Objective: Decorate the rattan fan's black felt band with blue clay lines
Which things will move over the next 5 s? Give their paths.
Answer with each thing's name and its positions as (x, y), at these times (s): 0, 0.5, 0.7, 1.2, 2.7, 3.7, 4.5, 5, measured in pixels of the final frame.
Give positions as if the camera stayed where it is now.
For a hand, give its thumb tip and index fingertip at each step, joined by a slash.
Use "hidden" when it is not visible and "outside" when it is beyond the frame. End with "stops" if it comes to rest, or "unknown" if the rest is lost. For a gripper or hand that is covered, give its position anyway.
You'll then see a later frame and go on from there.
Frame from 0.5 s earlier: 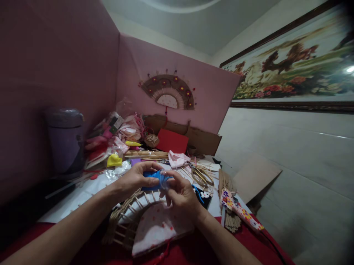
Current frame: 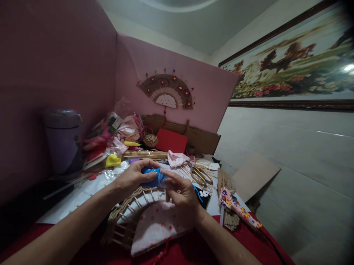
blue clay in clear plastic packet: (153, 177) (150, 174) (153, 175) (151, 176) (153, 177) (156, 181) (150, 171) (138, 158)
left hand: (161, 174)/(159, 168) (159, 168)/(157, 164) (159, 168)/(157, 165) (159, 169)/(158, 166) (159, 172)/(158, 168) (161, 175)/(161, 172) (155, 166)/(155, 163) (143, 156)/(142, 149)
right hand: (166, 190)/(159, 172) (163, 189)/(158, 176) (173, 173)/(162, 172) (166, 185)/(159, 174) (166, 175)/(165, 180) (164, 180)/(164, 181) (174, 173)/(172, 170) (181, 169)/(180, 171)

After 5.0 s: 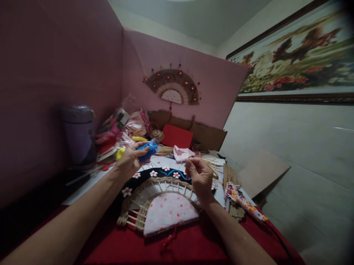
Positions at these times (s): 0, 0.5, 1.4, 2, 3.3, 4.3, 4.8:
blue clay in clear plastic packet: (147, 151) (148, 150) (162, 163) (162, 166) stops
left hand: (151, 149)/(150, 143) (154, 151)/(150, 143) (164, 167)/(164, 156) (169, 170)/(167, 163) (171, 166)/(168, 163) (169, 164)/(166, 161) (170, 167)/(166, 163)
right hand: (188, 162)/(186, 164) (203, 155)/(206, 159) (178, 168)/(173, 164) (178, 172)/(170, 165) (173, 174)/(173, 174) (177, 169)/(175, 165) (172, 175)/(169, 171)

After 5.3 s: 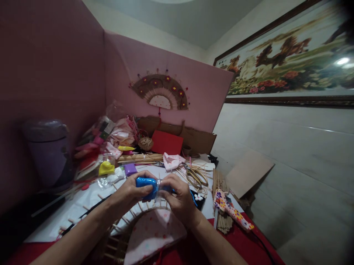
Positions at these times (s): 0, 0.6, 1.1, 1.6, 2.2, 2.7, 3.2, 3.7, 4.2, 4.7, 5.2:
blue clay in clear plastic packet: (147, 187) (147, 184) (146, 186) (145, 184) (144, 182) (144, 182) (146, 183) (142, 181) (144, 182) (148, 183) (159, 179)
small lump of blue clay: hidden hidden hidden (164, 184) (163, 185) (162, 182) (161, 182) (180, 173) (176, 188) (167, 189) hidden
left hand: (155, 187)/(154, 181) (155, 183)/(153, 179) (154, 182)/(152, 178) (154, 182)/(151, 178) (153, 180)/(151, 175) (153, 181)/(151, 176) (154, 184)/(152, 178) (151, 178)/(148, 174) (153, 179)/(149, 174) (156, 184)/(155, 178) (75, 131)/(59, 120)
right hand: (159, 192)/(158, 190) (160, 190)/(163, 192) (166, 180)/(166, 182) (162, 190)/(162, 181) (162, 187)/(162, 182) (163, 183)/(164, 179) (163, 182)/(164, 180) (181, 170)/(180, 170) (175, 171)/(173, 180) (158, 188)/(160, 195) (168, 180)/(170, 187)

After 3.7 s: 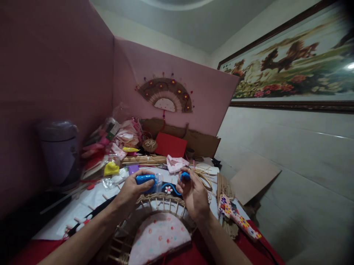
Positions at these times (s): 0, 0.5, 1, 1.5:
blue clay in clear plastic packet: (147, 183) (148, 183) (153, 185) (163, 182)
small lump of blue clay: (185, 176) (181, 191) (172, 192) hidden
left hand: (156, 180)/(152, 176) (158, 181)/(153, 176) (161, 186)/(160, 180) (85, 131)/(70, 121)
right hand: (186, 173)/(185, 173) (180, 174)/(177, 182) (163, 190)/(165, 197) (173, 183)/(175, 190)

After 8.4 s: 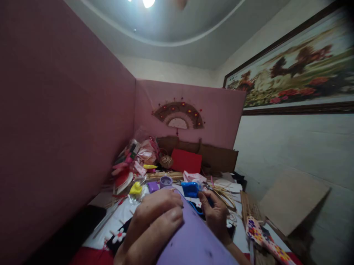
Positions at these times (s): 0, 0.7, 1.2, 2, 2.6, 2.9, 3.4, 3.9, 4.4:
blue clay in clear plastic packet: (191, 189) (190, 191) (189, 192) (190, 189) (191, 191) (190, 191) (191, 191) (188, 193) (188, 199)
purple thermos lid: (166, 182) (166, 182) (166, 182) (167, 185) (155, 153) (113, 139) (108, 153) stops

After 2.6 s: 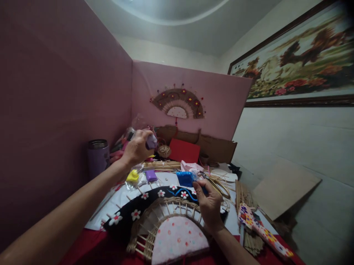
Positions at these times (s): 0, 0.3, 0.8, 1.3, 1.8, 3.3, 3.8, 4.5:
blue clay in clear plastic packet: (186, 179) (186, 179) (186, 179) (183, 181) (183, 187) (155, 162) (149, 169) (149, 169)
small lump of blue clay: hidden hidden hidden hidden hidden (196, 183) (193, 183) (184, 189)
purple thermos lid: (150, 141) (105, 125) (101, 140) stops
left hand: (152, 148)/(153, 134) (116, 129)/(101, 115) (110, 141)/(96, 133) (129, 145)/(120, 127) (192, 191)/(190, 189) (160, 165)/(157, 162) (196, 191)/(199, 184) (185, 188)/(185, 183)
right hand: (195, 184)/(195, 189) (195, 184)/(194, 188) (194, 183)/(194, 188) (192, 183)/(192, 189) (192, 183)/(190, 188) (190, 180)/(189, 179) (200, 176)/(189, 183) (186, 186)/(188, 190)

